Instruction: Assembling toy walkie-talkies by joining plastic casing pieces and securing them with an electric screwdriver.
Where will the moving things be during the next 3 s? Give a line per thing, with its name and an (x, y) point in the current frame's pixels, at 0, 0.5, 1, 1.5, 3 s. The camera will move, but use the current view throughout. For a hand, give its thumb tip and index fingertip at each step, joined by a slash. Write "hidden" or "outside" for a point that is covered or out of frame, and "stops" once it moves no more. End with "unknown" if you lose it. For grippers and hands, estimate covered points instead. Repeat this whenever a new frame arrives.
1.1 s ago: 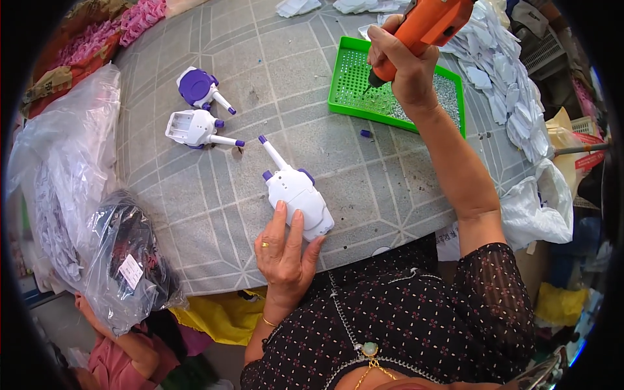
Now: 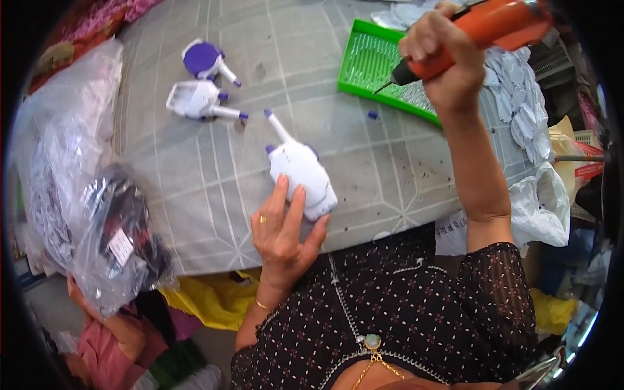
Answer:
orange electric screwdriver: (468, 36) (467, 155) (459, 148) (464, 187) (512, 13)
white toy walkie-talkie with closed back: (301, 177) (303, 176) (302, 174) (303, 176) (217, 300)
left hand: (323, 218)/(303, 188) (322, 217)/(304, 185) (321, 217)/(306, 184) (321, 218)/(307, 187) (222, 293)/(206, 281)
right hand: (419, 29)/(424, 24) (366, 235)/(372, 181) (358, 221)/(356, 182) (322, 250)/(355, 216) (241, 115)/(251, 106)

